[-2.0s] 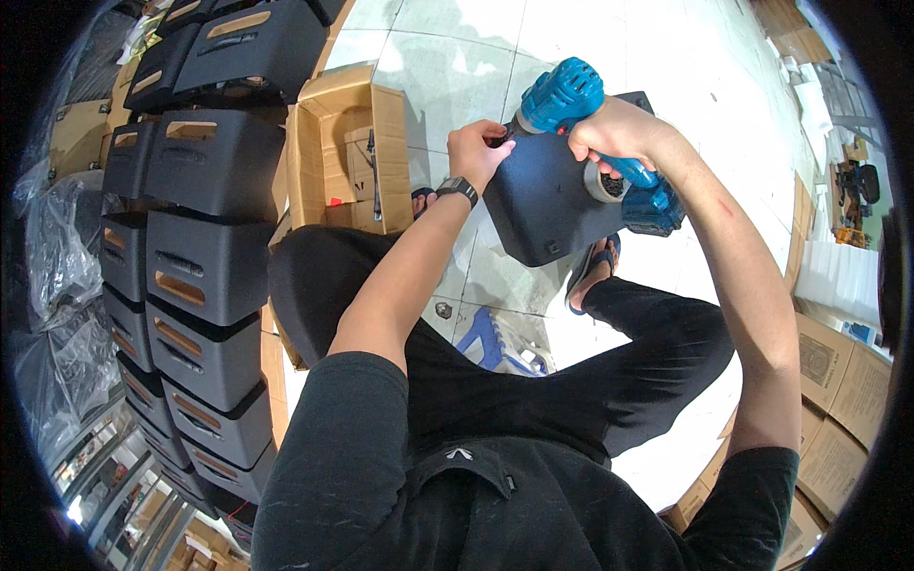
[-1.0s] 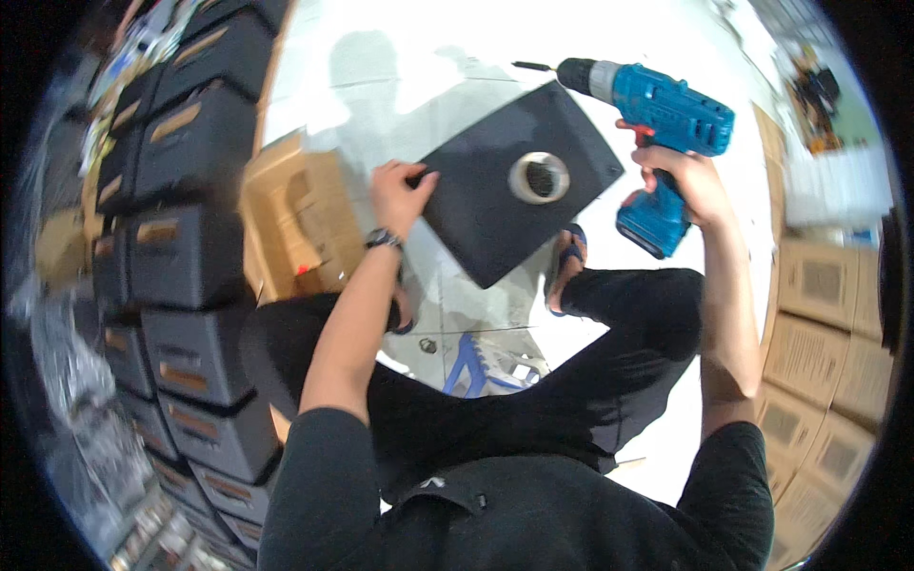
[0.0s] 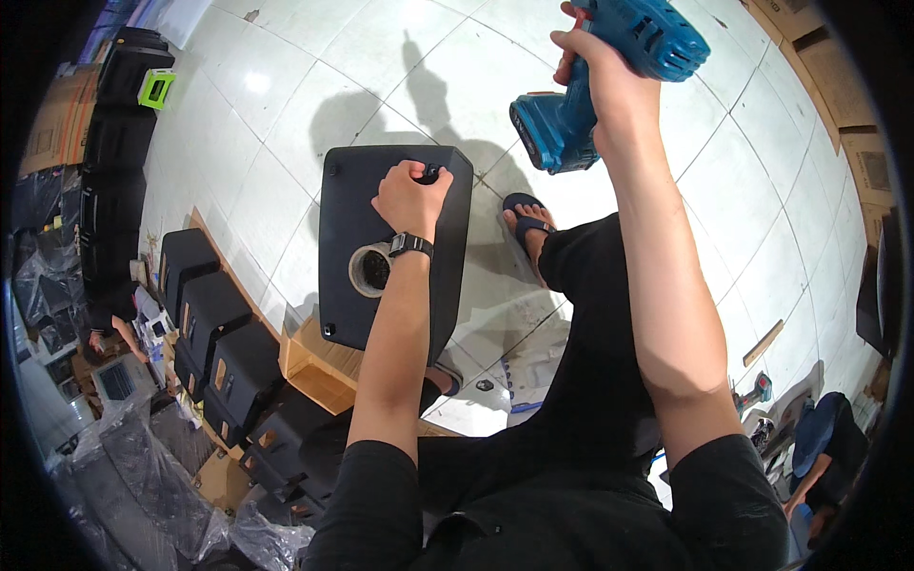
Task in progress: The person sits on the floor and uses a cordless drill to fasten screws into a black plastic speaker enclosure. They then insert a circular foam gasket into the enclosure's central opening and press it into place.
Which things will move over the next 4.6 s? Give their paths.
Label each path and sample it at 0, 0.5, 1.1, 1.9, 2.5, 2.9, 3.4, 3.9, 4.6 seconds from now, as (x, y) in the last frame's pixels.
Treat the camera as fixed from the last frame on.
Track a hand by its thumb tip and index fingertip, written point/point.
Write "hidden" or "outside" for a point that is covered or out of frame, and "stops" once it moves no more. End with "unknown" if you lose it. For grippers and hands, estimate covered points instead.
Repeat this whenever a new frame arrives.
blue cordless drill: (607, 60) (586, 61) (570, 64) (524, 65) (494, 136) (498, 142) (516, 147) (519, 182) (478, 106)
small black screw: hidden hidden hidden hidden (293, 241) (313, 242) (320, 253) (327, 257) hidden
left hand: (442, 171)/(421, 171) (441, 170)/(430, 174) (361, 260)/(355, 257) (341, 235)/(336, 237) (294, 257)/(296, 237) (307, 251)/(317, 229) (323, 264)/(323, 241) (327, 265)/(331, 245) (434, 174)/(423, 147)
right hand: (563, 37)/(568, 20) (533, 44)/(533, 40) (521, 42)/(520, 26) (496, 111)/(476, 96) (517, 204)/(448, 170) (522, 210)/(464, 181) (532, 215)/(476, 188) (538, 237)/(507, 205) (489, 153)/(493, 139)

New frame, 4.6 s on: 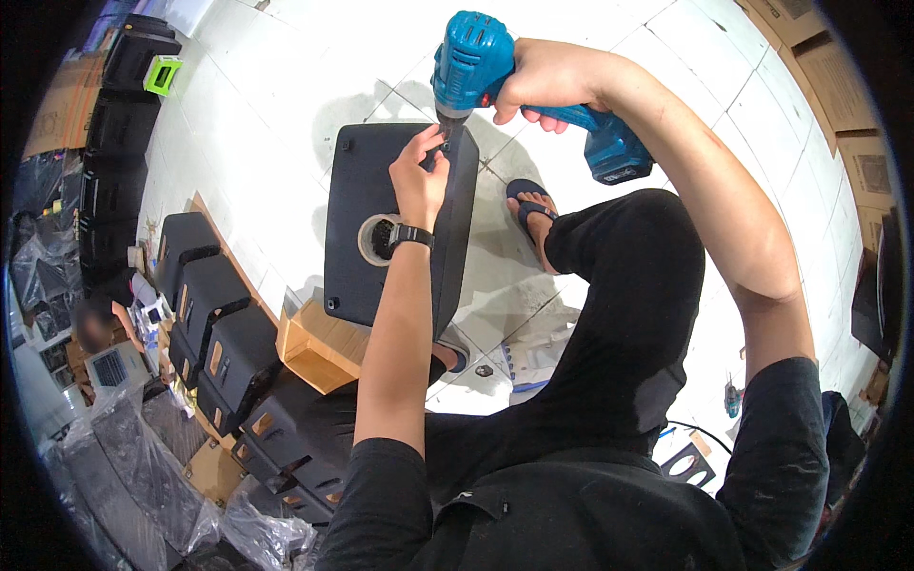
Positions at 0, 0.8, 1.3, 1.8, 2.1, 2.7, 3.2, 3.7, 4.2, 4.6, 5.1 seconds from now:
blue cordless drill: (493, 79) (474, 90) (453, 92) (437, 98) (437, 96) (440, 95) (439, 94) (440, 95) (440, 100) (471, 73) (453, 76)
left hand: (443, 151)/(434, 125) (455, 155)/(439, 134) (459, 148)/(438, 133) (459, 151)/(444, 138) (458, 150)/(442, 133) (461, 150)/(449, 135) (460, 150)/(448, 135) (459, 151)/(447, 136) (462, 149)/(448, 139) (422, 172)/(404, 160) (398, 229)/(392, 225)
right hand: (502, 119)/(505, 110) (487, 123)/(493, 121) (474, 126)/(486, 120) (467, 126)/(476, 127) (470, 125)/(479, 126) (477, 125)/(476, 125) (475, 125)/(480, 126) (477, 126)/(483, 125) (482, 126)/(489, 124) (481, 113)/(478, 101) (447, 106)/(451, 93)

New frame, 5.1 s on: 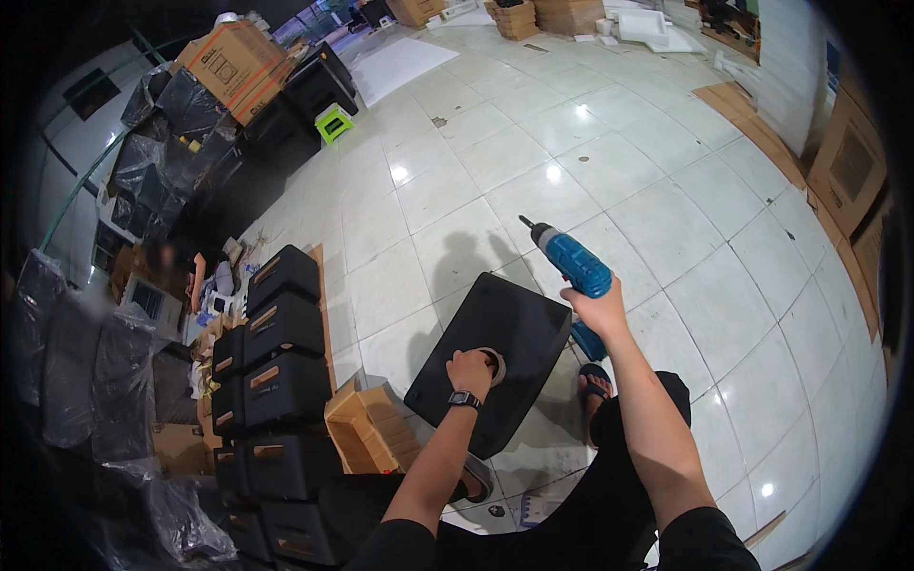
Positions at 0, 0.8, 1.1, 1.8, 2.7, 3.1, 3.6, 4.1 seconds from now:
blue cordless drill: (578, 271) (562, 271) (563, 271) (555, 442) (563, 530) (587, 513) (555, 264) (515, 253)
small black screw: hidden hidden hidden hidden (382, 515) (424, 466) (471, 278) hidden
left hand: (491, 367)/(487, 363) (484, 367)/(482, 363) (484, 365)/(481, 361) (357, 485)/(355, 480) (369, 520)/(376, 507) (412, 468)/(423, 460) (471, 284)/(472, 275) (492, 305)/(489, 290)
right hand: (568, 291)/(572, 283) (557, 292)/(556, 284) (555, 294)/(558, 290) (537, 475)/(526, 450) (540, 555)/(534, 530) (580, 517)/(565, 492) (541, 295)/(537, 288) (509, 280)/(517, 281)

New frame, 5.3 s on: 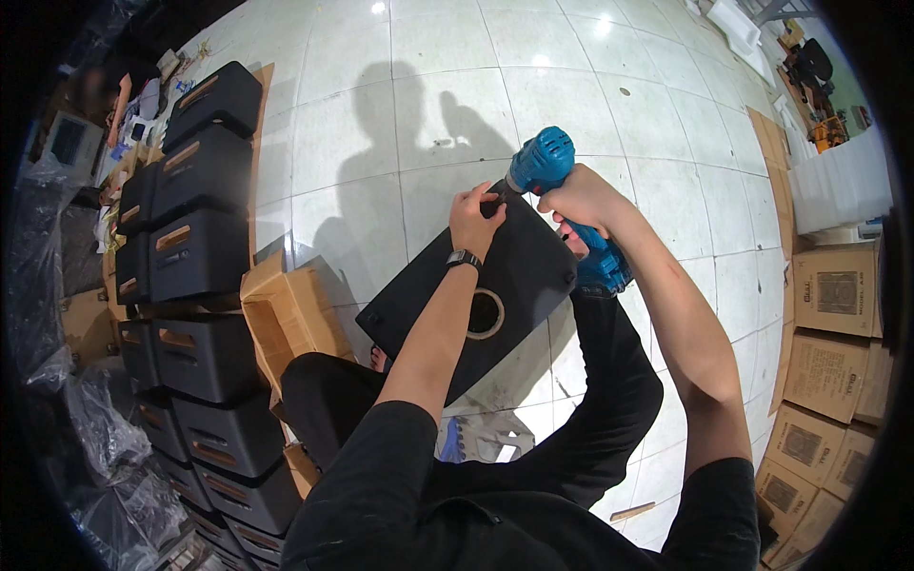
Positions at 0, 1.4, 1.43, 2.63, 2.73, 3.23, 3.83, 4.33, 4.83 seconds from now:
blue cordless drill: (550, 168) (532, 175) (536, 173) (631, 492) (618, 493) (500, 314) (480, 313) stops
tape-roll cup of screws: (483, 313) (483, 313) (483, 313) (466, 319) (418, 367) (263, 526) (305, 537) (354, 560) (361, 556)
left hand: (501, 207)/(492, 188) (507, 204)/(496, 191) (505, 204)/(495, 189) (478, 342)/(451, 292) (439, 385)/(400, 338) (288, 519)/(230, 508) (333, 531)/(273, 523) (388, 553)/(324, 546) (388, 553)/(334, 547)
right hand: (543, 206)/(550, 210) (550, 207)/(556, 211) (554, 210)/(558, 211) (603, 465)/(622, 430) (595, 464)/(613, 428) (473, 289)/(482, 276) (464, 349)/(470, 338) (449, 293)/(447, 287) (374, 552)/(362, 559)

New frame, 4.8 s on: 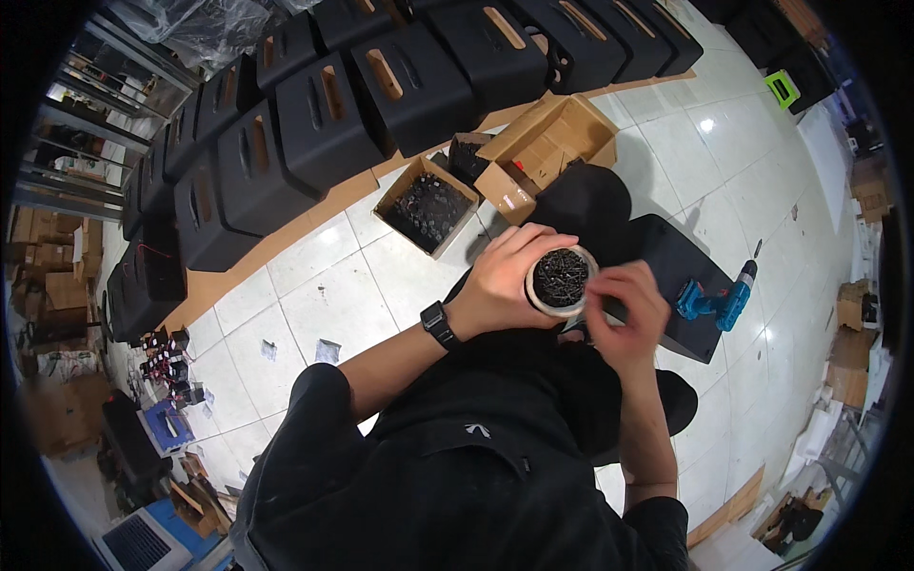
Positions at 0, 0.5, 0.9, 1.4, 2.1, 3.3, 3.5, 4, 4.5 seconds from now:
blue cordless drill: (725, 301) (725, 301) (725, 301) (723, 308) (740, 427) (639, 431) hidden hidden hidden
black plastic speaker enclosure: (674, 285) (674, 285) (674, 285) (674, 285) (674, 285) (674, 285) (674, 285) (674, 285) (659, 303)
tape-roll cup of screws: (561, 278) (453, 166) (459, 154) hidden hidden hidden hidden (470, 159) (470, 159)
left hand: (559, 309)/(571, 242) (471, 197)/(449, 152) (464, 177)/(448, 152) (446, 157)/(436, 145) (492, 126)/(470, 118) (559, 143)/(543, 130) (553, 148)/(543, 142) (539, 131)/(534, 141) (656, 160)/(647, 162)
right hand: (595, 292)/(600, 281) (659, 346)/(662, 341) (679, 407)/(691, 401) (688, 316)/(710, 317) (717, 409)/(728, 416) (603, 412)/(601, 413) (603, 421)/(599, 420) (730, 340)/(730, 338) (664, 274)/(675, 269)

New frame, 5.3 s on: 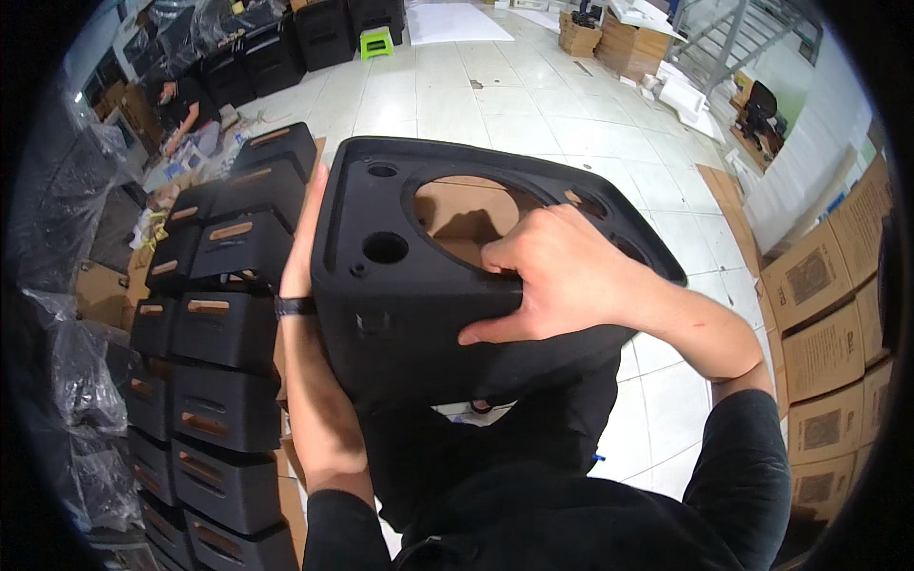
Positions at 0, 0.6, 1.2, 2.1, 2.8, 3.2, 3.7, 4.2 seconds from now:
black plastic speaker enclosure: (478, 271) (465, 399) (458, 342) (466, 319) (442, 328) (430, 367) (471, 459) (452, 399)
left hand: (329, 177)/(374, 179) (385, 231)/(424, 256) (337, 331)/(338, 333) (359, 372)/(355, 374) (275, 270)/(275, 275) (278, 209)/(290, 200) (354, 226)/(347, 228) (437, 227)/(414, 228)
right hand: (479, 333)/(534, 282) (490, 467)/(484, 422) (456, 249)/(462, 235) (465, 238)/(454, 225) (416, 238)/(418, 236) (312, 243)/(291, 187) (383, 462)/(380, 446) (430, 424)/(435, 402)

